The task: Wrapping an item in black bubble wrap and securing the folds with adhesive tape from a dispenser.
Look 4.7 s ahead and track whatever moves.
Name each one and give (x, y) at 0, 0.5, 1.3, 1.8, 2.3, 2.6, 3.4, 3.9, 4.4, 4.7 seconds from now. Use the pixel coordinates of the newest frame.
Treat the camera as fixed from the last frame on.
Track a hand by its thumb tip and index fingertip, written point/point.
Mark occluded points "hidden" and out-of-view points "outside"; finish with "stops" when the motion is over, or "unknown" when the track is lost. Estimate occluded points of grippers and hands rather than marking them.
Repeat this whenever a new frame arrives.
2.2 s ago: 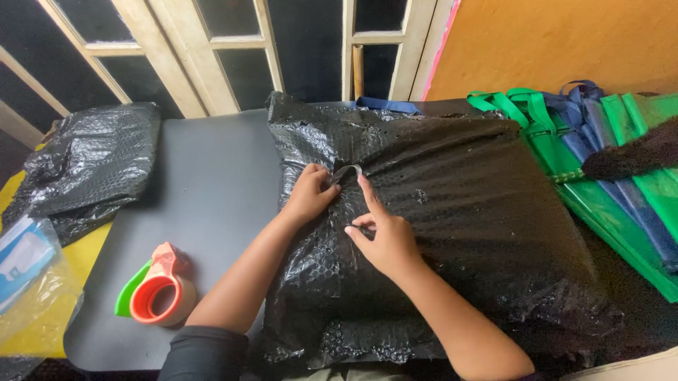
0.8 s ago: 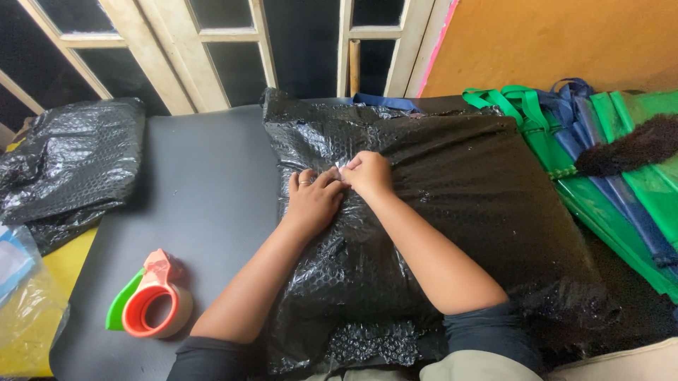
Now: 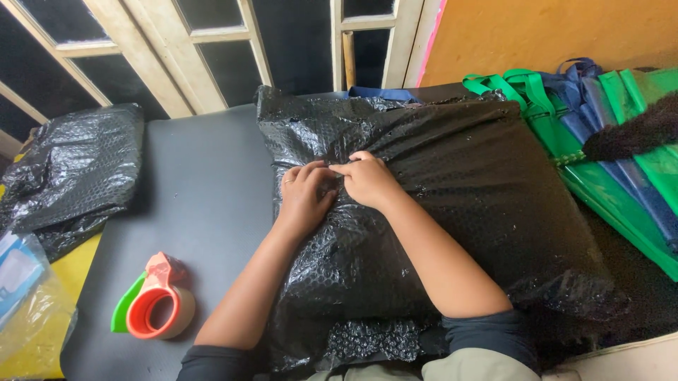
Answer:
black bubble-wrapped package: (415, 217) (415, 217) (415, 217) (415, 217) (406, 215) (415, 215) (407, 206) (383, 212) stops
left hand: (335, 194)/(333, 178) (332, 194)/(319, 167) (330, 196)/(319, 172) (332, 208)/(310, 167) (292, 120)/(292, 115) (303, 116)/(299, 124) (302, 281)/(258, 237) (357, 305)/(370, 289) (366, 300)/(361, 276) (220, 299)/(154, 291)
right hand: (350, 176)/(334, 170) (333, 206)/(322, 170) (320, 217)/(322, 184) (330, 214)/(321, 173) (567, 213)/(571, 160) (591, 239)/(587, 226) (538, 259)/(572, 224) (461, 289)/(447, 286) (429, 290)/(424, 269) (489, 275)/(482, 259)

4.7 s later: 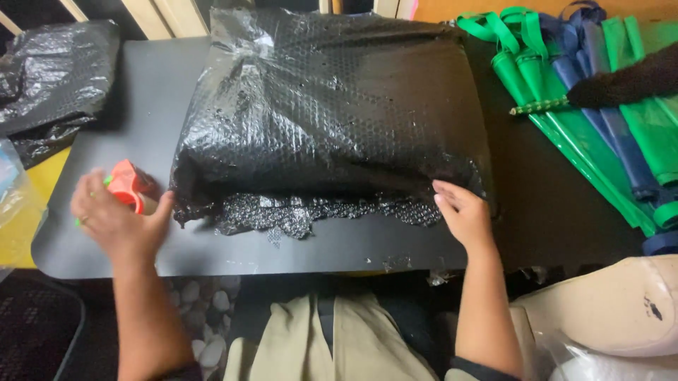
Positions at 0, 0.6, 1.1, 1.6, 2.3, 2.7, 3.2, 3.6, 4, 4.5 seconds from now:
orange and green tape dispenser: (128, 188) (113, 200) (321, 286) (370, 301) (369, 279) (366, 286) (371, 306) (372, 313) (376, 318) (379, 332)
clear tape strip: hidden hidden hidden hidden hidden hidden hidden (421, 306) (429, 292) (460, 285)
left hand: (169, 194)/(99, 174) (135, 209)/(95, 210) (310, 325)/(322, 260) (375, 336)/(365, 276) (362, 324)/(359, 306) (356, 323)/(348, 315) (359, 343)/(339, 327) (361, 343)/(348, 337) (359, 349)/(341, 341) (363, 369)/(345, 353)
right hand: (438, 198)/(435, 183) (522, 244)/(511, 231) (434, 271)/(426, 253) (390, 296)/(404, 263) (401, 265)/(408, 272) (395, 269)/(403, 272) (398, 288)/(412, 297) (436, 294)/(452, 304) (442, 280)/(455, 287) (403, 311)/(417, 321)

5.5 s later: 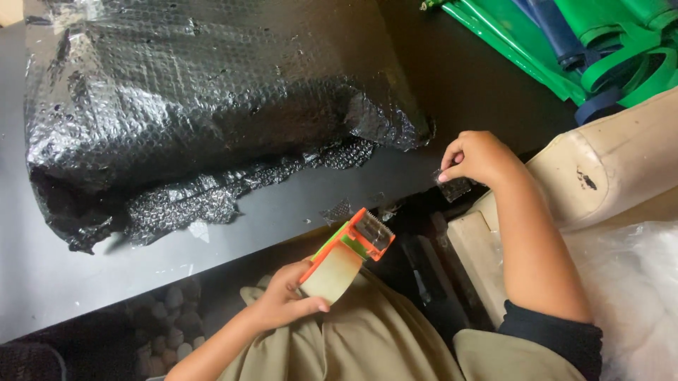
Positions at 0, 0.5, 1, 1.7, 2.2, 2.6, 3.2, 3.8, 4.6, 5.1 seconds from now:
orange and green tape dispenser: (343, 258) (331, 243) (309, 254) (301, 273) (308, 282) (318, 279) (320, 288) (326, 293) (323, 286) (324, 286)
clear tape strip: hidden hidden hidden (357, 260) (358, 235) (358, 234) (356, 246) hidden hidden (402, 234)
left hand: (330, 304)/(317, 290) (329, 298)/(322, 281) (323, 301)/(307, 286) (297, 323)/(277, 311) (292, 328)/(299, 310) (298, 316)/(303, 306) (299, 318)/(305, 308) (306, 325)/(297, 320) (314, 327)/(282, 316) (310, 328)/(280, 314)
right hand: (441, 181)/(445, 173) (370, 226)/(381, 197) (330, 239)/(339, 248) (381, 246)/(395, 254) (374, 222)/(389, 224) (369, 225)/(384, 228) (361, 234)/(375, 239) (363, 264)/(378, 273) (360, 255)/(375, 267) (411, 238)/(413, 236)

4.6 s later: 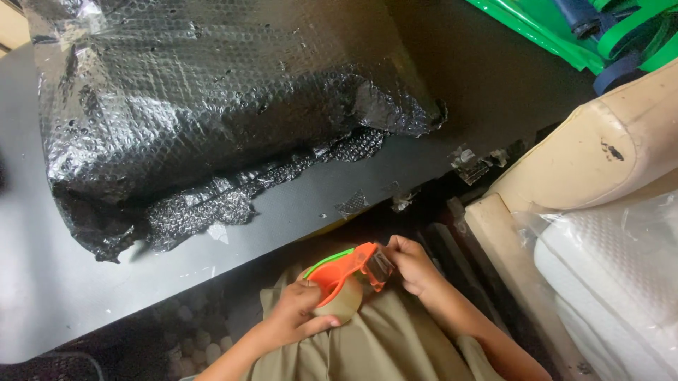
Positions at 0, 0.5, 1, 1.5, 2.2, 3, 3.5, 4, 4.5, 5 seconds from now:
orange and green tape dispenser: (343, 279) (345, 279) (347, 261) (329, 240) (306, 236) (314, 249) (323, 259) (337, 282) (341, 294) (311, 253)
clear tape strip: hidden (419, 222) (428, 182) stops
clear tape strip: hidden hidden hidden hidden hidden (359, 221) (356, 205) (392, 245) (388, 245) (397, 207)
left hand: (338, 320)/(305, 311) (334, 322)/(304, 309) (334, 304)/(325, 295) (340, 291)/(311, 282) (330, 266)/(304, 276) (323, 301)/(292, 286) (319, 307)/(291, 294) (336, 332)/(299, 314) (347, 348)/(313, 331) (314, 306)/(279, 296)
right hand: (377, 246)/(394, 257) (429, 225)/(431, 223) (427, 177)/(434, 173) (368, 217)/(376, 196) (348, 236)/(353, 239) (372, 207)/(396, 213) (360, 194)/(378, 193) (390, 235)/(409, 229) (378, 236)/(398, 238) (397, 206)/(403, 206)

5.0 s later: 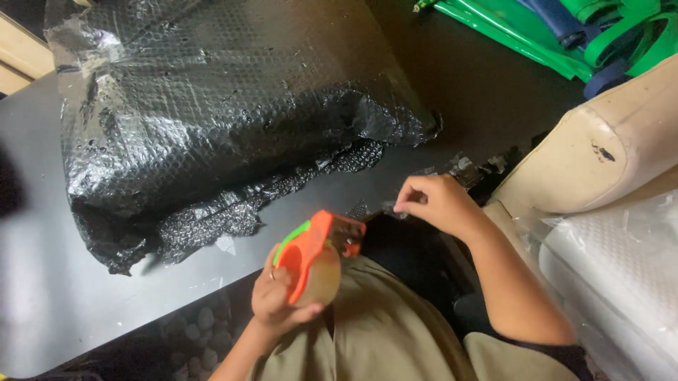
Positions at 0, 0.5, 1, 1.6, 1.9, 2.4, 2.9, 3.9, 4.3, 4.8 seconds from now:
orange and green tape dispenser: (315, 257) (301, 201) (300, 214) (300, 218) (298, 209) (305, 216) (308, 209) (310, 223) (303, 215) (306, 219)
clear tape strip: (396, 208) (383, 201) stops
clear tape strip: hidden hidden hidden hidden hidden (320, 230) (335, 224) (342, 186) (366, 216) (367, 217)
left hand: (319, 309)/(285, 300) (308, 245)/(293, 238) (314, 255)/(300, 248) (313, 256)/(294, 250) (308, 252)/(290, 249) (312, 266)/(290, 250) (306, 257)/(290, 244) (302, 264)/(290, 259) (290, 252)/(281, 256) (297, 260)/(290, 253)
right hand: (397, 210)/(402, 209) (393, 192)/(405, 163) (315, 187)/(321, 177) (320, 200)/(325, 206) (311, 219)/(317, 228) (326, 228)/(333, 229) (348, 215)/(373, 221) (337, 175)/(355, 173) (363, 214)/(367, 206) (360, 216)/(364, 176)

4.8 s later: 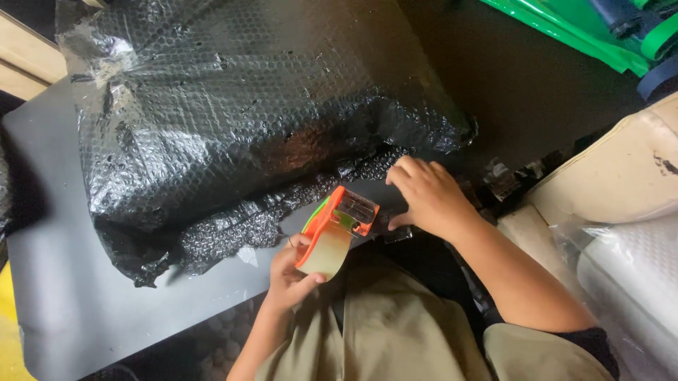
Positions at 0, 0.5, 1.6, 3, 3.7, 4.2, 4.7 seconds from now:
orange and green tape dispenser: (333, 233) (328, 236) (333, 236) (334, 240) (335, 238) (322, 239) (306, 229)
clear tape strip: hidden hidden hidden (366, 192) (360, 189) (369, 189) (362, 247)
left hand: (325, 277)/(316, 268) (326, 283)/(319, 275) (349, 295)/(323, 274) (324, 285)/(314, 280) (329, 283)/(318, 276) (311, 283)/(309, 280) (296, 267)/(292, 263)
right hand: (389, 229)/(392, 186) (354, 226)/(365, 205) (365, 258)/(388, 263) (366, 182)/(387, 183) (353, 178)/(375, 176) (375, 190)/(393, 187) (361, 246)/(369, 236)

